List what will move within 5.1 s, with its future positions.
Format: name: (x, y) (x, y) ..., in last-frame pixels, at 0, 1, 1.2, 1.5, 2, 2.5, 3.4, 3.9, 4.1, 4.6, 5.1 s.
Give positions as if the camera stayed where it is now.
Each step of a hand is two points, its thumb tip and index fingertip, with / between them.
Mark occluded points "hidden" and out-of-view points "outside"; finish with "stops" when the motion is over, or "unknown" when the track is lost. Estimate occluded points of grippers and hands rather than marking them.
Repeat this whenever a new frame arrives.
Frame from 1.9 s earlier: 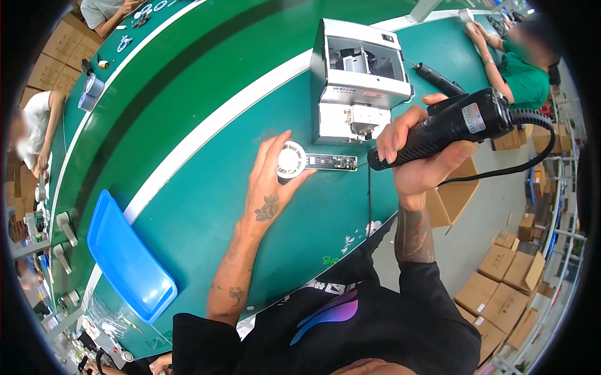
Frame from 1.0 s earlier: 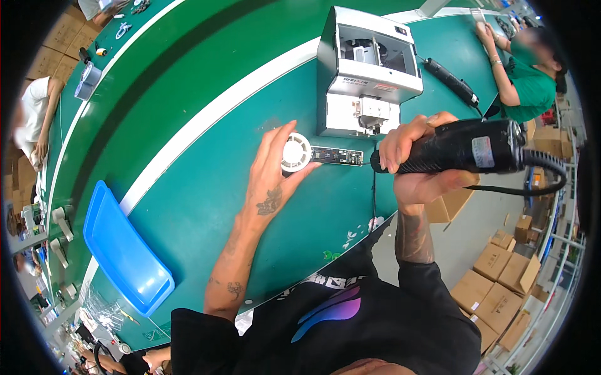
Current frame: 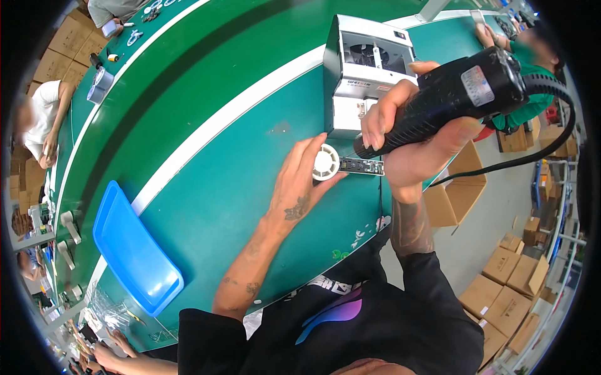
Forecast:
black electric screwdriver with label: (443, 101) (423, 98) (423, 112) (501, 132) (460, 68) (425, 108) (428, 178) (468, 179) (464, 175) (491, 136) (498, 100)
white handheld fan with open handle: (345, 165) (342, 164) (345, 165) (348, 166) (347, 166) (342, 165) (337, 165) (158, 104) (108, 126) (112, 142) (112, 142)
right hand: (485, 134)/(404, 58) (446, 140)/(373, 83) (437, 153)/(374, 89) (536, 179)/(488, 80) (480, 77)/(435, 35) (450, 139)/(392, 71) (405, 224)/(380, 134) (495, 193)/(476, 152) (483, 187)/(460, 150) (522, 157)/(506, 112) (528, 123)/(510, 89)

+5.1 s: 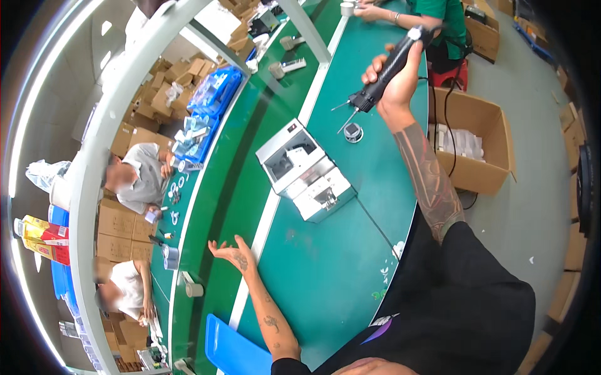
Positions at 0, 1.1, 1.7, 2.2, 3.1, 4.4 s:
black electric screwdriver with label: (388, 71) (399, 85) (396, 85) (401, 87) (392, 84) (404, 93)
slim black electric screwdriver: (359, 97) (359, 97) (359, 97) (359, 97) (359, 97) (357, 67)
left hand: (236, 236)/(209, 241) (237, 237)/(210, 236) (231, 236)/(211, 230) (231, 237)/(213, 229) (185, 161)/(163, 153) (346, 86)/(342, 74)
right hand: (423, 47)/(385, 48) (416, 70)/(397, 78) (408, 71)/(393, 77) (410, 75)/(402, 82) (405, 69)/(390, 78) (424, 80)/(408, 83)

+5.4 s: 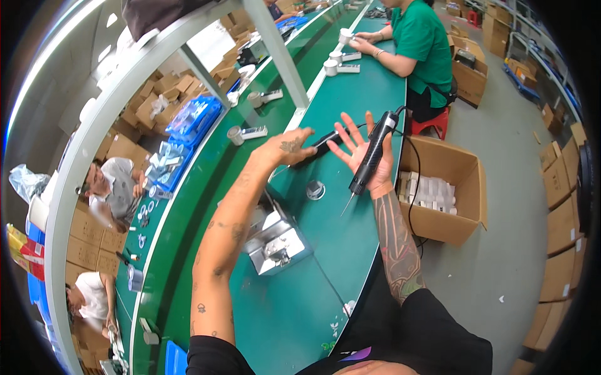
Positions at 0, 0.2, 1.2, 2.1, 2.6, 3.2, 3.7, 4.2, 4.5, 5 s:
black electric screwdriver with label: (373, 153) (373, 151) (356, 149) (311, 134) (305, 139) (328, 143) (353, 145) (365, 151) (367, 145) (295, 194)
white handheld fan with open handle: (246, 134) (246, 134) (246, 134) (246, 134) (246, 134) (246, 134) (246, 134) (246, 134) (219, 175) (266, 296)
left hand: (316, 152)/(312, 133) (309, 161)/(302, 139) (251, 322)/(251, 283) (220, 344)/(214, 309) (142, 301)/(184, 296) (180, 305)/(157, 257) (244, 247)/(211, 199) (231, 165)/(210, 146) (216, 183)/(204, 177) (256, 306)/(233, 291)
right hand: (393, 135)/(370, 113) (392, 131)/(369, 112) (346, 137)/(347, 138) (288, 131)/(301, 138) (286, 124)/(296, 134) (314, 124)/(319, 130) (358, 116)/(350, 124) (381, 125)/(364, 132) (386, 123)/(363, 130) (333, 177)/(264, 148)

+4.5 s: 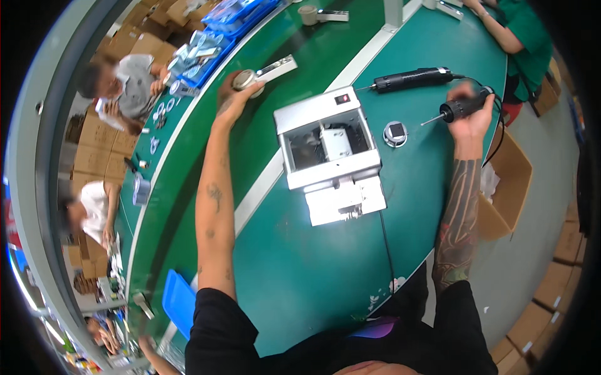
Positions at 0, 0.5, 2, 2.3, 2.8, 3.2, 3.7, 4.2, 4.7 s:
black electric screwdriver with label: (466, 105) (475, 172) (392, 200) (390, 208) (371, 190) (392, 210) (397, 204) (404, 203) (404, 217)
white handheld fan with open handle: (263, 75) (283, 250) (319, 239) (321, 238) (308, 240) (309, 238) (312, 238) stops
left hand: (264, 84)/(246, 75) (289, 258)/(262, 232) (316, 248)/(293, 218) (318, 249)/(296, 218) (313, 246)/(281, 213) (314, 246)/(283, 213) stops
right hand: (492, 94)/(469, 87) (558, 207)/(454, 67) (439, 235)/(379, 150) (435, 252)/(375, 166) (401, 258)/(355, 121) (454, 265)/(374, 153) (455, 246)/(384, 150) (459, 231)/(392, 148) (458, 259)/(399, 160)

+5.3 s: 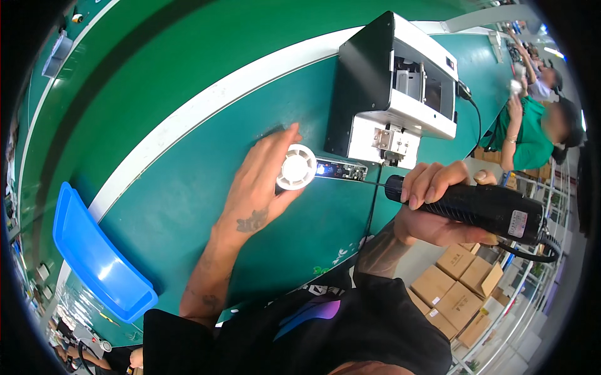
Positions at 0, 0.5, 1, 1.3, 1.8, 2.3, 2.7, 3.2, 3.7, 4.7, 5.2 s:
black electric screwdriver with label: (468, 205) (502, 250) (493, 189) (475, 160) (474, 148) (505, 237) (516, 176) (474, 189) (467, 192) (462, 197) (465, 179)
white handheld fan with open handle: (320, 168) (331, 174) (329, 174) (329, 173) (326, 172) (331, 176) (328, 176) (329, 173) (328, 174) (317, 195) (86, 47)
left hand: (303, 179)/(296, 126) (310, 182)/(306, 129) (311, 182)/(308, 129) (311, 182)/(308, 129) (313, 183)/(310, 126) (310, 182)/(307, 127) (309, 183)/(305, 129) (313, 183)/(312, 128) (313, 185)/(311, 130) (290, 205)/(286, 159) (96, 60)/(75, 62)
right hand: (489, 251)/(482, 169) (511, 299)/(513, 224) (523, 245)/(500, 129) (509, 215)/(462, 91) (494, 228)/(419, 83) (516, 294)/(544, 214) (541, 235)/(507, 112) (503, 252)/(444, 105) (495, 250)/(446, 112) (490, 225)/(451, 157) (486, 196)/(447, 146)

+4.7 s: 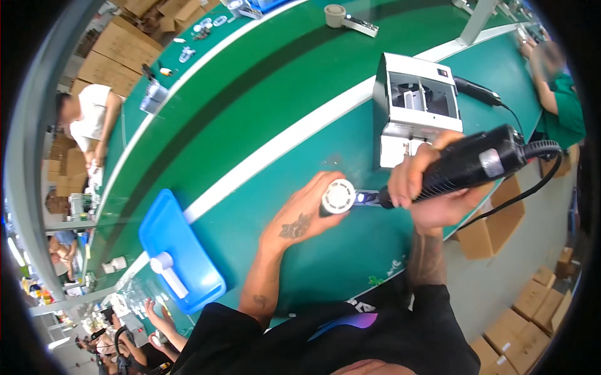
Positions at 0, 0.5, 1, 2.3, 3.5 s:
black electric screwdriver with label: (457, 167) (466, 156) (438, 142) (515, 199) (472, 135)
white handheld fan with open handle: (358, 197) (191, 96) (176, 118) stops
white handheld fan with open handle: (349, 21) (349, 21) (352, 27) (349, 185) (363, 184)
left hand: (344, 213)/(339, 177) (190, 108)/(170, 107) (330, 34)/(324, 14) (355, 195)/(338, 162) (360, 194)/(345, 161)
right hand: (498, 189)/(435, 137) (497, 169)/(437, 132) (470, 140)/(417, 120) (547, 241)/(530, 169) (505, 160)/(458, 103)

